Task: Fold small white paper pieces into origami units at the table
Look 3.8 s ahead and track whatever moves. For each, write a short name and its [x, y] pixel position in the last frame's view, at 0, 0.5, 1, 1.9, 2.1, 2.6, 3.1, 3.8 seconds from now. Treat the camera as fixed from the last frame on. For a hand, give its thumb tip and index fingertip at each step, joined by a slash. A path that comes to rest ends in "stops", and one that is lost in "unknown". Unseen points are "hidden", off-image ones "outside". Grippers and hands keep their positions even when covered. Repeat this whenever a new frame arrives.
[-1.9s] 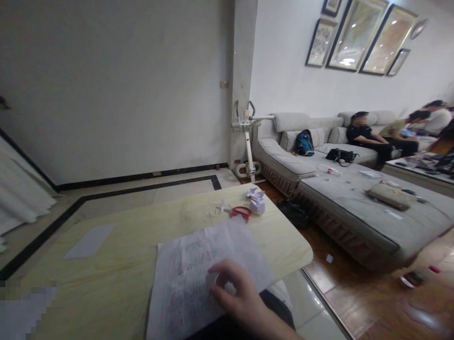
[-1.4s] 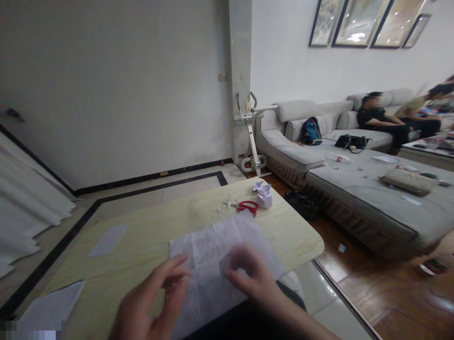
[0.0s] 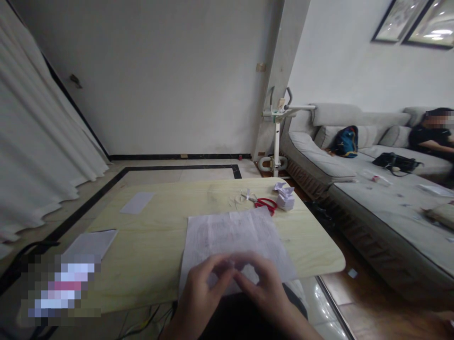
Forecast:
left hand: [229, 268]/[234, 260] [226, 268]/[235, 258] [236, 265]/[235, 265] [235, 268]/[236, 270] [235, 268]/[238, 272] [233, 262]/[237, 278] [239, 268]/[238, 286] [230, 271]/[226, 289]
right hand: [235, 273]/[232, 265] [241, 270]/[234, 259] [245, 269]/[240, 268] [235, 264]/[238, 270] [236, 264]/[240, 272] [236, 260]/[241, 271] [240, 256]/[246, 269] [237, 266]/[244, 281]

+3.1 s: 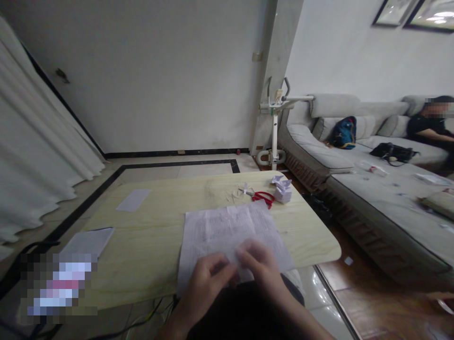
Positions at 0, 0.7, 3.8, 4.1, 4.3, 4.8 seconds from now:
small white paper piece: [235, 262] [231, 266] [230, 243] [234, 252] [232, 255] [229, 253]
left hand: [236, 261]/[235, 278] [228, 264]/[224, 282] unknown
right hand: [236, 249]/[243, 261] [234, 259]/[241, 272] [238, 246]/[235, 252] [239, 250]/[237, 253] [236, 251]/[238, 265] [235, 250]/[236, 259]

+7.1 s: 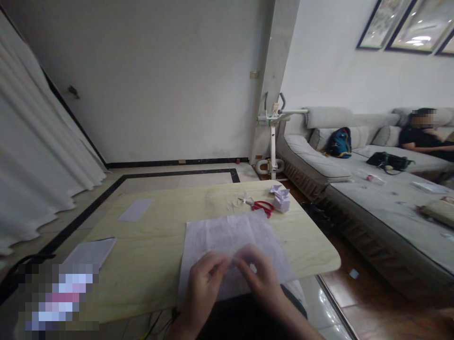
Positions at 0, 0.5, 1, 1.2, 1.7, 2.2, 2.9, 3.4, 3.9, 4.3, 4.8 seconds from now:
small white paper piece: [231, 260] [229, 257] [227, 258] [226, 258] [227, 258] [229, 261] [228, 267] [227, 270] [229, 265] [233, 267] [236, 267]
left hand: [227, 260]/[231, 267] [222, 253]/[225, 256] [218, 250]/[221, 253] [217, 247]/[220, 254] [222, 250]/[223, 255] [226, 256]/[225, 266] [226, 262]/[224, 265] [227, 267]/[228, 273] [228, 264]/[226, 283] [225, 267]/[225, 272] [223, 265]/[222, 286]
right hand: [236, 259]/[237, 266] [239, 257]/[238, 259] [235, 262]/[236, 267] [239, 263]/[235, 269] [229, 263]/[231, 267] [232, 263]/[232, 270] [233, 268]/[235, 272] [231, 270]/[235, 289] [235, 267]/[240, 283] [231, 274]/[231, 281] [234, 268]/[235, 277]

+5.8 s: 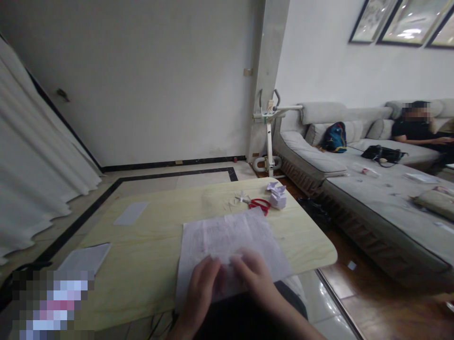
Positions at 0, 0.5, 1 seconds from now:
small white paper piece: [226, 260] [221, 254] [220, 246]
left hand: [221, 256]/[222, 270] [223, 253]/[223, 266] [224, 253]/[225, 252]
right hand: [231, 257]/[232, 270] [231, 266]/[222, 258] [232, 265]/[226, 268]

